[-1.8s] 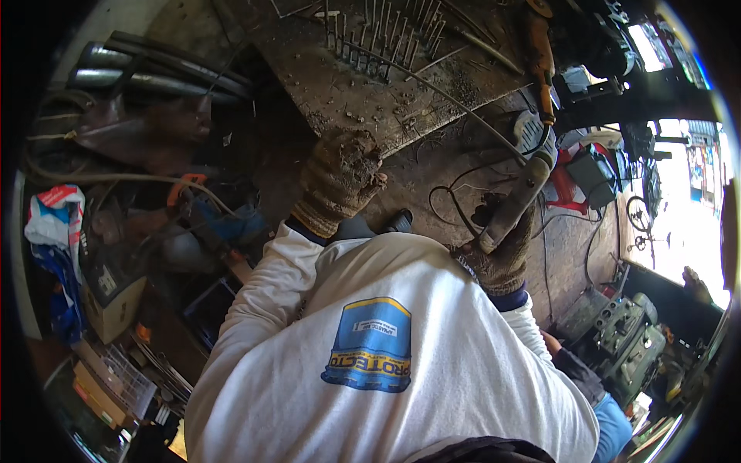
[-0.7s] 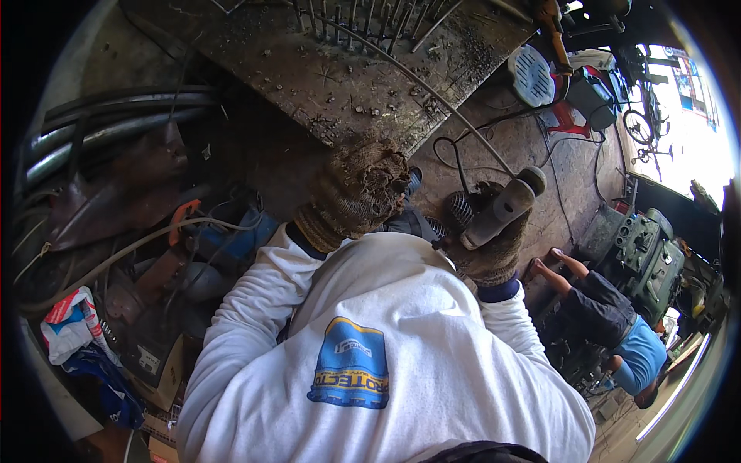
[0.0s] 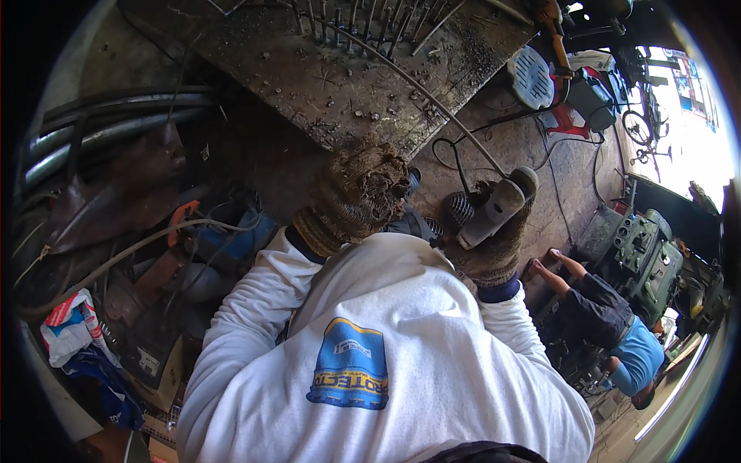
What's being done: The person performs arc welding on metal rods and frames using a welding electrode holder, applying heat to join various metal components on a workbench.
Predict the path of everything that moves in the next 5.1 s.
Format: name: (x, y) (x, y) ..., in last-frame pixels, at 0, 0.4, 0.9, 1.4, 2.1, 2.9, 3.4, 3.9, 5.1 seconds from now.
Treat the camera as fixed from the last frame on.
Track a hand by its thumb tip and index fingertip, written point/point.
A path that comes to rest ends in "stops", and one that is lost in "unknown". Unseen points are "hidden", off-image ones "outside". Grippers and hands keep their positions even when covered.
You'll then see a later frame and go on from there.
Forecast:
welding electrode holder with electrode: (497, 210) (505, 204) (505, 226) (506, 77) (446, 47) (473, 30) (457, 48) (492, 63) (505, 217)
left hand: (390, 206)/(391, 163) (393, 203)/(394, 167) (393, 189)/(385, 159) (400, 186)/(402, 152) (401, 187)/(406, 150) unknown
right hand: (441, 247)/(496, 179) (461, 231)/(486, 185) (507, 227)/(483, 197) (462, 209)/(546, 86) (433, 178)/(480, 53) (445, 152)/(488, 29) (449, 177)/(504, 38) (456, 190)/(513, 75) (448, 250)/(502, 195)

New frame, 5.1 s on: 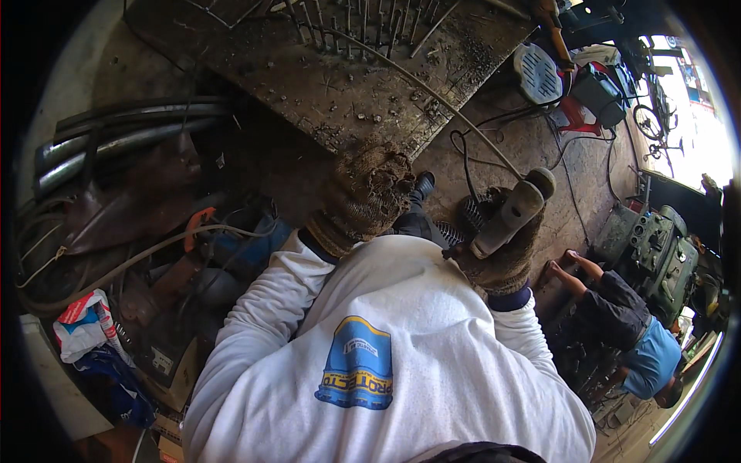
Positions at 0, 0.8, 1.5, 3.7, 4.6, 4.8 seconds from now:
welding electrode holder with electrode: (512, 214) (498, 206) (488, 208) (476, 221) (475, 207) (484, 233)
left hand: (393, 199)/(398, 161) (403, 194)/(407, 158) (408, 191)/(412, 171) (400, 181)/(397, 163) (405, 189)/(408, 170) (401, 186)/(405, 166)
right hand: (456, 249)/(507, 192) (438, 248)/(484, 179) (457, 247)/(480, 179) (494, 227)/(463, 186) (486, 215)/(460, 179) (485, 224)/(461, 187)

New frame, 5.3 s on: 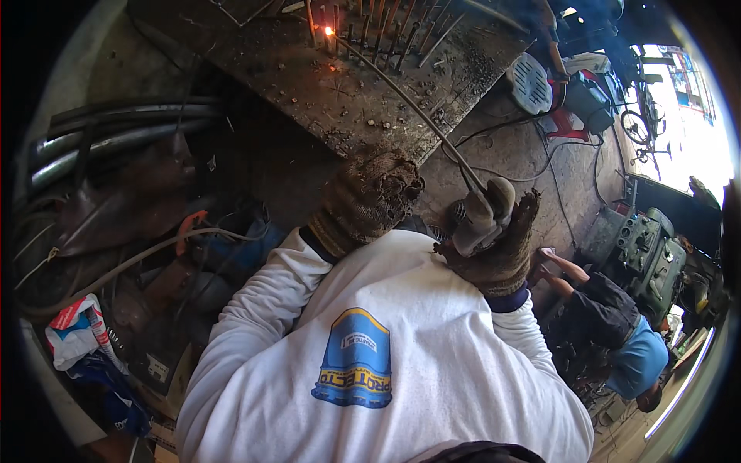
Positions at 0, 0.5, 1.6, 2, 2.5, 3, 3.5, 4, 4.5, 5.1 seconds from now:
welding electrode holder with electrode: (483, 216) (479, 211) (479, 215) (485, 223) (494, 231) (552, 222) (615, 193) (645, 168) (665, 150) (682, 81)
left hand: (392, 171)/(376, 164) (411, 196)/(414, 175) (419, 185)/(385, 156) (395, 197)/(399, 172) (395, 194)/(392, 161) (389, 191)/(399, 165) (403, 186)/(410, 167) (403, 169)/(400, 160) (445, 141)/(442, 124) (433, 129)/(423, 122)
right hand: (486, 233)/(468, 195) (476, 238)/(465, 193) (437, 254)/(472, 193) (445, 263)/(475, 200) (442, 267)/(483, 203) (498, 245)/(527, 203) (579, 202)/(599, 175) (638, 166)/(633, 145) (660, 150)/(648, 130) (667, 68)/(669, 70)

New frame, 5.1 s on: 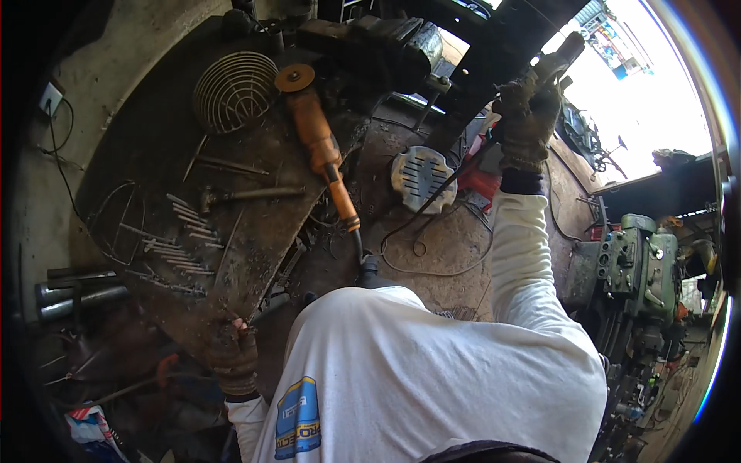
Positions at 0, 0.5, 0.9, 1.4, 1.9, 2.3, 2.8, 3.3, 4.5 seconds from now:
welding electrode holder with electrode: (544, 72) (515, 62) (521, 89) (503, 143) (450, 179) (428, 175) (423, 177) stops
left hand: (245, 328)/(237, 325) (238, 333)/(232, 331) (236, 327)/(230, 325) (236, 320)/(225, 319) (238, 344)/(222, 337) (251, 339)/(215, 330) (255, 336)/(216, 333) (264, 328)/(226, 320) (260, 323)/(245, 313)
right hand: (512, 75)/(521, 73) (480, 69)/(505, 60) (489, 98)/(509, 89) (498, 162)/(500, 150) (451, 176)/(440, 185) (434, 155)/(425, 159) (429, 161)/(426, 161) (425, 179)/(431, 173) (230, 229)/(220, 223)

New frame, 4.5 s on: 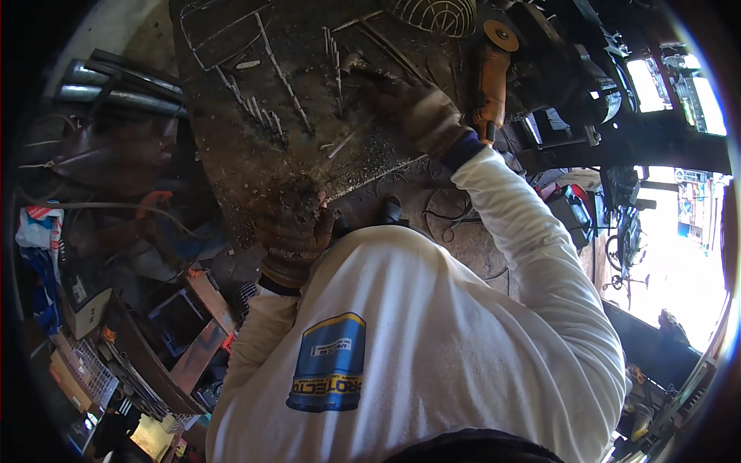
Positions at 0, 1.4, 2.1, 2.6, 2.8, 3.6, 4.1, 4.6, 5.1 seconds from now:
thin straight metal rod: (351, 137) (332, 103) (336, 127) (328, 126) (333, 123) (282, 93) stops
left hand: (326, 209)/(320, 190) (350, 201)/(353, 185) (296, 198)/(297, 186) (296, 198)/(294, 187) (298, 198)/(295, 185) (305, 206)/(302, 190) (310, 210)/(304, 191) (302, 204)/(297, 187) (296, 166)/(293, 156)
right hand: (372, 104)/(363, 91) (354, 178)/(345, 163) (372, 171)/(358, 159) (367, 183)/(351, 159) (371, 196)/(351, 177) (316, 148)/(314, 129) (305, 151)/(297, 134) stops

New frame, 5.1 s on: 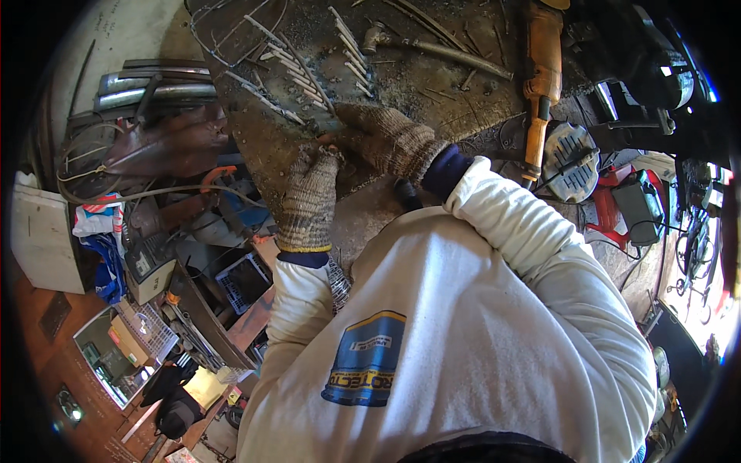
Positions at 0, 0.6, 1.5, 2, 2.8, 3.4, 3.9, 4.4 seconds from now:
thin straight metal rod: (310, 75) (314, 82) (320, 91) (317, 93) (319, 94) (323, 88) (318, 80) (318, 84)
left hand: (330, 150)/(330, 138) (344, 130)/(328, 119) (348, 141)/(354, 141) (349, 145)/(353, 147) (348, 149)/(355, 148) (353, 144)/(362, 141) (353, 140)/(350, 129) (351, 151)/(344, 134)
right hand: (335, 138)/(333, 122) (348, 142)/(339, 125) (432, 178)/(423, 131) (464, 165)/(455, 127) (453, 158)/(441, 131) (435, 158)/(428, 123) (348, 129)/(344, 115) (348, 133)/(336, 113)

